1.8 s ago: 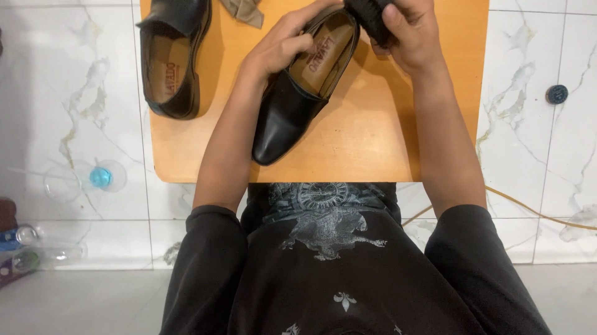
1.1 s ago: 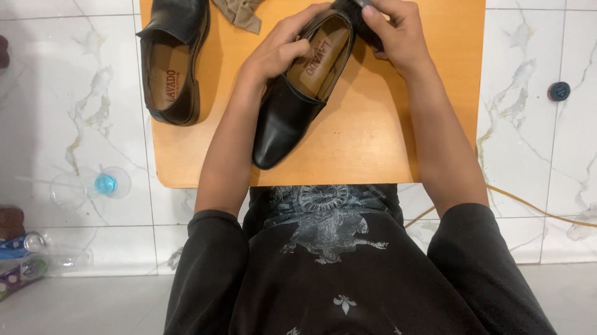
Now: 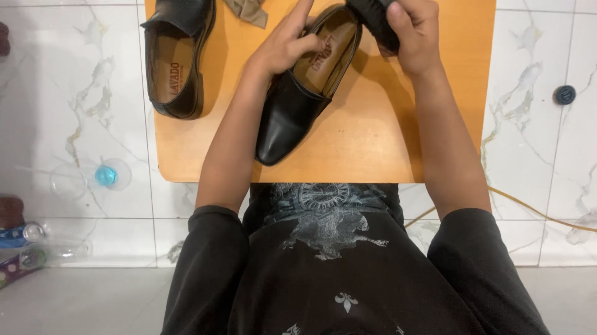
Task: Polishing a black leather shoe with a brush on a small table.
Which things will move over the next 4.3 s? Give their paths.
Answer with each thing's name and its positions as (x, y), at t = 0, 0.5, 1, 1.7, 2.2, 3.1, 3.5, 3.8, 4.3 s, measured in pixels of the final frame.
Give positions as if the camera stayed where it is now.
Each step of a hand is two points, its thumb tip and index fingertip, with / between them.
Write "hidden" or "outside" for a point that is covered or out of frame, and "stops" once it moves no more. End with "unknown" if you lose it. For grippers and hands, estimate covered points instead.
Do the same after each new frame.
black leather loafer: (304, 86) (304, 87) (304, 86) (304, 89) (303, 89) (311, 71) (310, 70) (311, 70) (316, 69)
black shoe brush: (375, 20) (369, 15) (371, 16) (365, 13) (364, 18) (357, 27) (352, 54) (353, 60) (359, 34)
left hand: (317, 50)/outside (316, 48)/outside (316, 46)/outside (310, 54)/(339, 9) (308, 49)/outside (311, 16)/outside (309, 13)/outside stops
right hand: (392, 10)/(380, 18) (381, 6)/outside (384, 7)/(373, 10) (376, 11)/outside (374, 17)/outside (354, 37)/(357, 28) (357, 58)/(356, 59) (356, 60)/(355, 63) (372, 29)/(361, 46)

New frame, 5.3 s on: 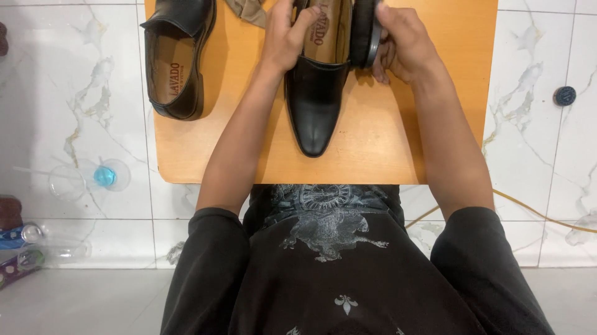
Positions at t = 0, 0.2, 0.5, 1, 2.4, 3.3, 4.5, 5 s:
black leather loafer: (317, 69) (315, 70) (313, 71) (316, 70) (316, 69) (318, 81) (290, 91) (289, 90)
black shoe brush: (365, 33) (356, 66) (354, 76) (356, 48) (357, 35) (370, 20) (334, 41) (330, 51)
left hand: (313, 11)/outside (311, 10)/outside (311, 12)/(315, 3) (310, 10)/(314, 5) (309, 11)/(314, 2) (309, 19)/outside (304, 28)/(310, 6) (303, 27)/outside
right hand: (375, 24)/(367, 46) (369, 55)/(363, 64) (368, 64)/(368, 73) (367, 44)/(364, 61) (364, 30)/(358, 27) (384, 5)/(359, 6) (324, 84)/(326, 24) (324, 81)/(323, 24)

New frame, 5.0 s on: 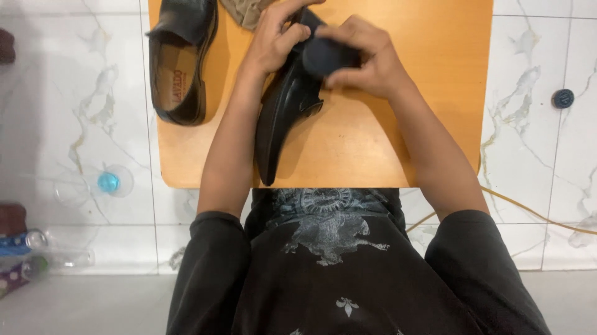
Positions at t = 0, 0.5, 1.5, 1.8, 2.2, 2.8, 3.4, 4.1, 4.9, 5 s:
black shoe brush: (328, 57) (331, 60) (355, 16) (360, 19) (351, 15) (359, 19) (357, 24) (359, 15) (366, 16) (353, 26)
left hand: (302, 34)/(315, 2) (301, 32)/(311, 11) (304, 37)/(331, 14) (303, 37)/(330, 14) (299, 36)/(327, 12) (305, 41)/(330, 12) (305, 42)/(328, 13) (309, 42)/outside (293, 32)/outside (298, 35)/outside
right hand: (323, 86)/(321, 31) (327, 90)/(325, 32) (362, 36)/outside (368, 37)/outside (362, 42)/outside (366, 27)/outside (364, 33)/outside (364, 23)/outside (375, 22)/outside (368, 22)/outside

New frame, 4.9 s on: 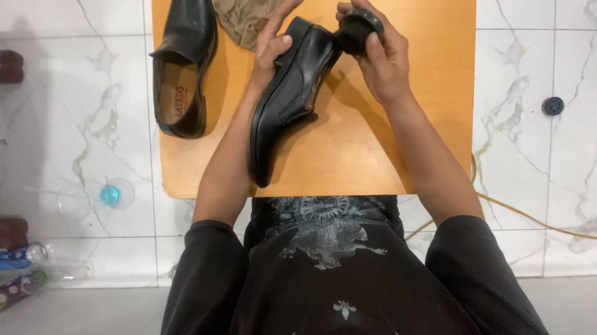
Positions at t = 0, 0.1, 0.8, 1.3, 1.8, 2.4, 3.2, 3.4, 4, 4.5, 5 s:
black leather loafer: (289, 95) (293, 100) (294, 107) (292, 103) (289, 93) (286, 94) (289, 100) (289, 101) (283, 88) (287, 95) (282, 90)
black shoe brush: (357, 31) (346, 40) (352, 37) (348, 38) (356, 34) (346, 29) (351, 30) (354, 29) (346, 37) (341, 48) (336, 50)
left hand: (290, 46)/(302, 4) (295, 49)/(304, 3) (304, 60)/(315, 12) (299, 54)/(313, 11) (283, 42)/(302, 7) (282, 44)/(303, 8) (293, 51)/(311, 10) (288, 49)/(305, 9) (269, 26)/(281, 19) (284, 28)/(310, 8) (264, 20)/(282, 18)
right hand: (367, 36)/(356, 4) (360, 36)/(346, 13) (362, 39)/(345, 10) (360, 39)/(346, 10) (362, 41)/(354, 8) (352, 39)/(348, 2) (371, 34)/(347, 7) (378, 32)/(347, 11) (359, 33)/(345, 12) (349, 42)/(335, 15) (341, 55)/(328, 45)

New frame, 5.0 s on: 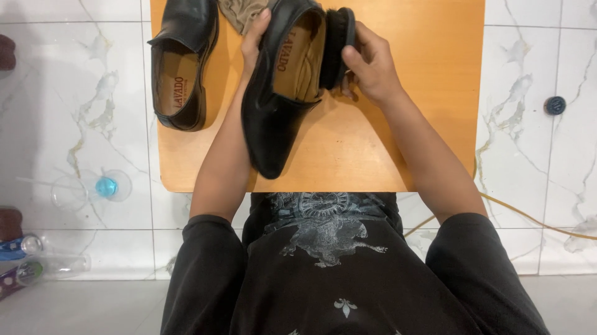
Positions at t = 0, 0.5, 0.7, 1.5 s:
black leather loafer: (282, 89) (297, 85) (298, 87) (299, 78)
black shoe brush: (337, 48) (344, 37) (339, 47) (333, 55)
left hand: (264, 18)/(282, 16) (271, 25)/outside (287, 37)/outside (278, 29)/outside
right hand: (342, 54)/(329, 43) (355, 45)/(338, 20) (345, 50)/(336, 25) (336, 56)/(329, 37)

